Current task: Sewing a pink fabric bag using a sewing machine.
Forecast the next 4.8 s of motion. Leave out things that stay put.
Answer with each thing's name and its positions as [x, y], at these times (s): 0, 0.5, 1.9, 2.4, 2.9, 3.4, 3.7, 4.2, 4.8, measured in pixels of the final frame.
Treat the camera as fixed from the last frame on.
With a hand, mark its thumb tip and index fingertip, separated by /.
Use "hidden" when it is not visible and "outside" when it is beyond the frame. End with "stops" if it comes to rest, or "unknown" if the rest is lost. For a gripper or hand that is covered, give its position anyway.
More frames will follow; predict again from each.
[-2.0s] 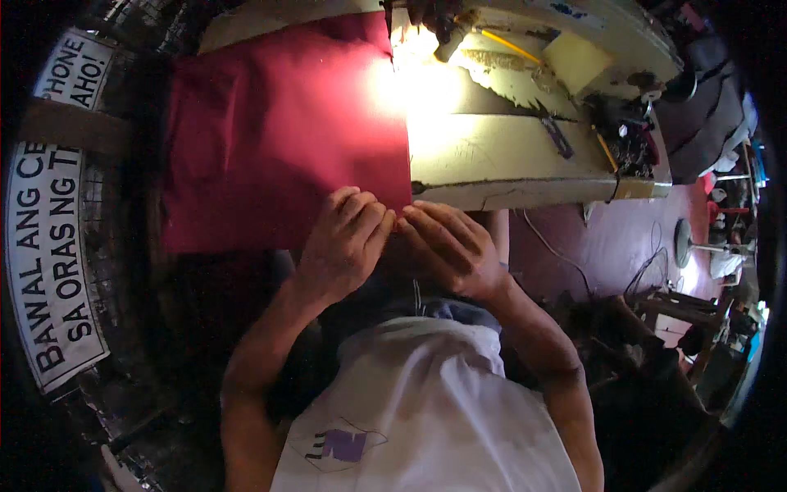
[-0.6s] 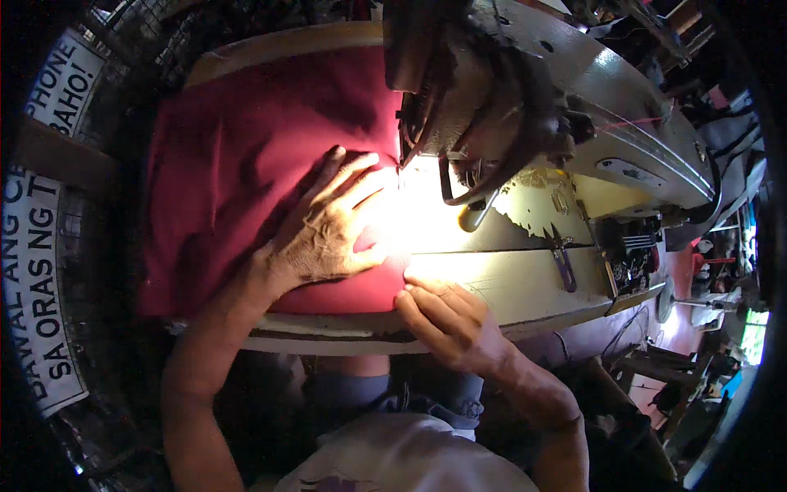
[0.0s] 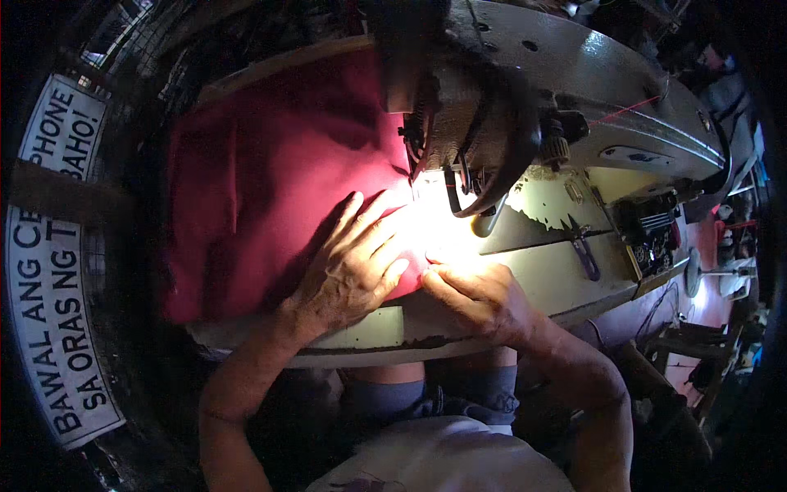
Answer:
pink fabric bag: [283, 184] [277, 166] [274, 168] [274, 149] [270, 141] [272, 142] [265, 145] [258, 198] [310, 307]
sewing machine handwheel: [721, 166] [721, 166] [721, 166] [721, 166] [719, 142] [719, 143] [722, 147] [723, 170] [723, 170]
left hand: [400, 264]/[407, 232] [402, 242]/[410, 203] [390, 258]/[412, 232] [389, 234]/[402, 219] [387, 210]/[407, 195] [392, 211]/[406, 187] [370, 199]/[385, 176] [274, 311]/[270, 289] [409, 259]/[410, 230]
right hand: [450, 315]/[427, 275] [440, 263]/[423, 244] [456, 257]/[435, 235] [491, 277]/[492, 233] [704, 108]/[698, 91] [705, 104]/[697, 87] [718, 122]/[714, 107] [383, 332]/[369, 286] [437, 364]/[403, 333]

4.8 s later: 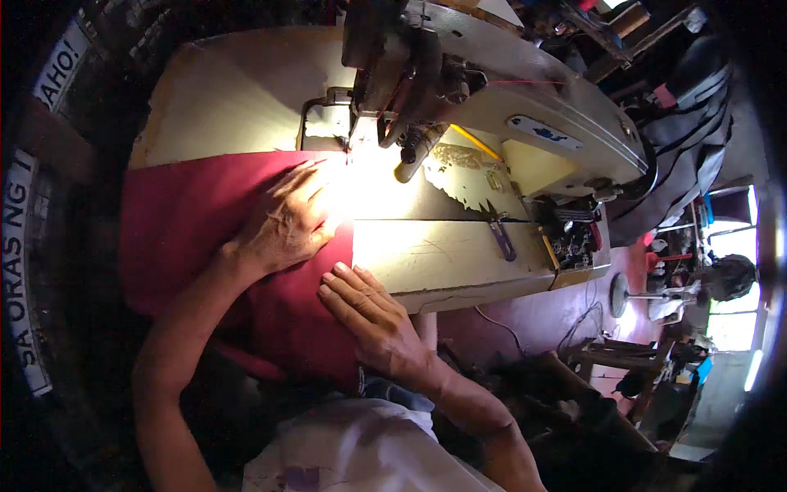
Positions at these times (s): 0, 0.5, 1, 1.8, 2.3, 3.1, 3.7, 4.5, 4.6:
pink fabric bag: [240, 252] [235, 229] [244, 215] [233, 205] [240, 187] [253, 218] [263, 240] stops
left hand: [336, 217]/[341, 191] [333, 203]/[347, 173] [335, 171]/[342, 147] [332, 222]/[341, 186] [336, 195]/[342, 168] [326, 338]/[348, 318] [324, 350]/[344, 334] stops
right hand: [355, 327]/[325, 288] [350, 314]/[331, 269] [356, 261]/[332, 220] [356, 290]/[337, 254] [351, 257]/[337, 218] [345, 334]/[331, 320] [346, 341]/[330, 331] [353, 348]/[334, 335] [357, 349]/[337, 335]

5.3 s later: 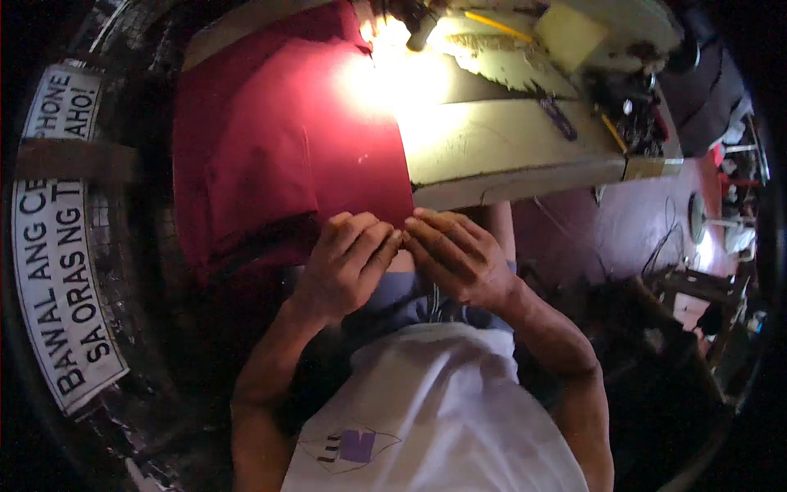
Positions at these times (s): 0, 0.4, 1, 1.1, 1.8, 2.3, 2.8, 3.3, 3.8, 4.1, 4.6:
pink fabric bag: [289, 148] [271, 139] [279, 133] [277, 125] [271, 82] [272, 56] stops
left hand: [387, 257]/[397, 232] [353, 239]/[371, 206] [366, 239]/[382, 207] [365, 231]/[381, 198] [358, 153]/[367, 122] [352, 111]/[366, 78] [368, 135]/[376, 113] [367, 113]/[377, 98] [365, 101]/[371, 86] [361, 99]/[365, 86] [368, 127]/[385, 103]
right hand: [431, 262]/[415, 235] [432, 261]/[414, 238] [424, 263]/[410, 243] [423, 253]/[408, 233] [421, 183]/[395, 148] [414, 125]/[395, 109] [436, 100]/[425, 86] [412, 161]/[390, 135] [453, 111]/[446, 75] [408, 135]/[392, 107] [413, 135]/[400, 114]

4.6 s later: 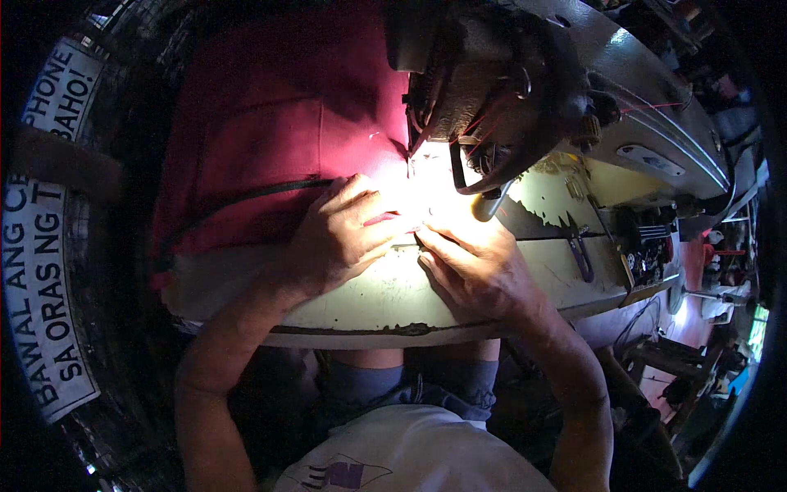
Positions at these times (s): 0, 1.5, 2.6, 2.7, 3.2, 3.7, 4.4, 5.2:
pink fabric bag: [285, 125] [284, 107] [280, 106] [276, 101] [280, 99] [277, 101] [277, 109] [280, 111]
left hand: [388, 244]/[412, 221] [382, 218]/[402, 200] [391, 206]/[406, 193] [393, 205]/[406, 193] [399, 186]/[409, 177] [398, 180]/[395, 177] [399, 176]/[397, 167] [399, 168]/[404, 160]
right hand: [435, 262]/[426, 237] [443, 242]/[432, 215] [445, 231]/[429, 202] [444, 227]/[430, 195] [621, 254]/[634, 233] [621, 255]/[646, 235] [622, 255]/[645, 234] [621, 253]/[632, 233]

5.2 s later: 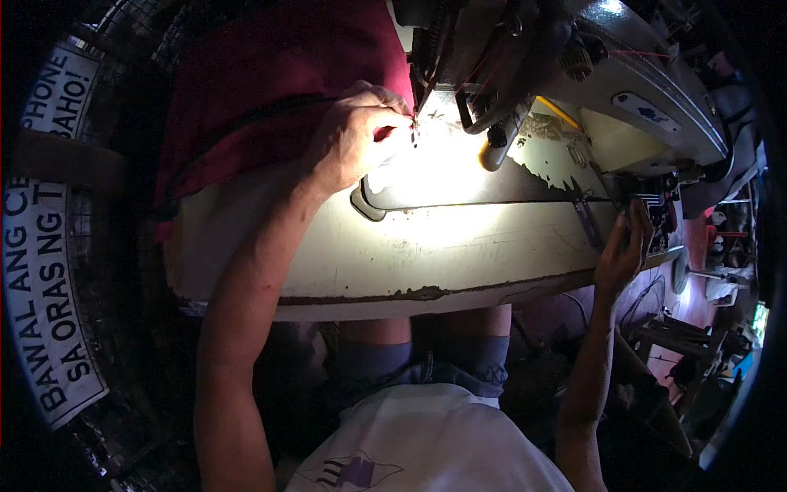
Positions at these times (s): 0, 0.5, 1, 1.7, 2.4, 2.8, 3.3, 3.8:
pink fabric bag: [283, 86] [277, 89] [277, 87] [281, 78] [245, 137] [230, 260] [238, 274] [243, 271]
thread snips: [583, 214] [583, 214] [583, 214] [583, 214] [583, 214] [583, 214] [583, 214] [481, 225]
left hand: [403, 137]/[407, 128] [403, 148]/[406, 144] [405, 149]/[411, 145] [392, 128]/[401, 120] [392, 134]/[381, 89] [309, 163]/[292, 128] [304, 179]/[280, 154] [320, 172]/[320, 169]
right hand: [625, 219]/[635, 200] [624, 218]/[634, 199] [659, 219]/[676, 205] [724, 148]/[731, 126] [710, 152]/[724, 131] [701, 157]/[719, 137] [625, 221]/[638, 204] [506, 237]/[499, 209]

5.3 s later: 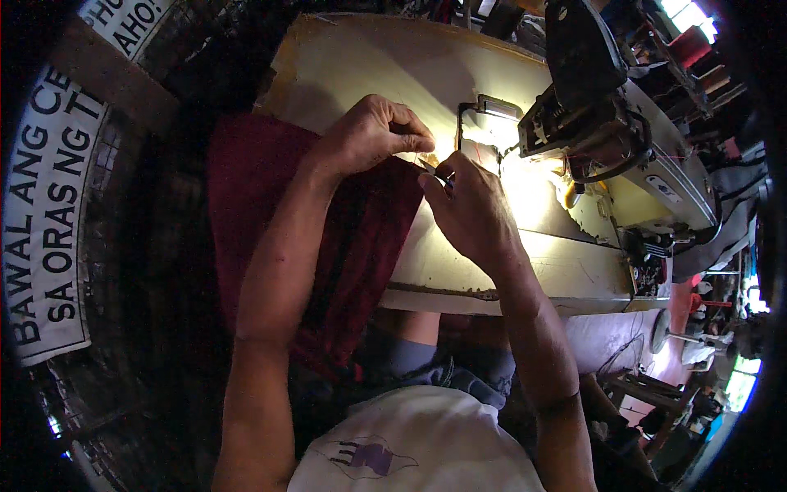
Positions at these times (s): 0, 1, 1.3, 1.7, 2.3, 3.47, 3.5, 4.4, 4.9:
pink fabric bag: [314, 234] [336, 195] [364, 156] [372, 142] [395, 169] [389, 152] [399, 153] [395, 152] [390, 152]
thread snips: [439, 175] [598, 255] [597, 255] [594, 252] [596, 248] [538, 245] [540, 246] [507, 218] [502, 213]
left hand: [433, 147]/[429, 142] [431, 45]/[414, 35] [458, 31]/[459, 16] [481, 236]/[482, 203] [477, 181]/[495, 154] [484, 144]/[480, 125] [487, 152]/[489, 132] [493, 229]/[479, 235] [489, 243]/[474, 248]
right hand: [427, 176]/[444, 178] [593, 248]/[603, 244] [592, 248]/[604, 239] [588, 248]/[599, 236] [590, 245]/[598, 237] [517, 239]/[513, 246] [521, 240]/[517, 249] [497, 228]/[510, 216] [492, 225]/[499, 218]

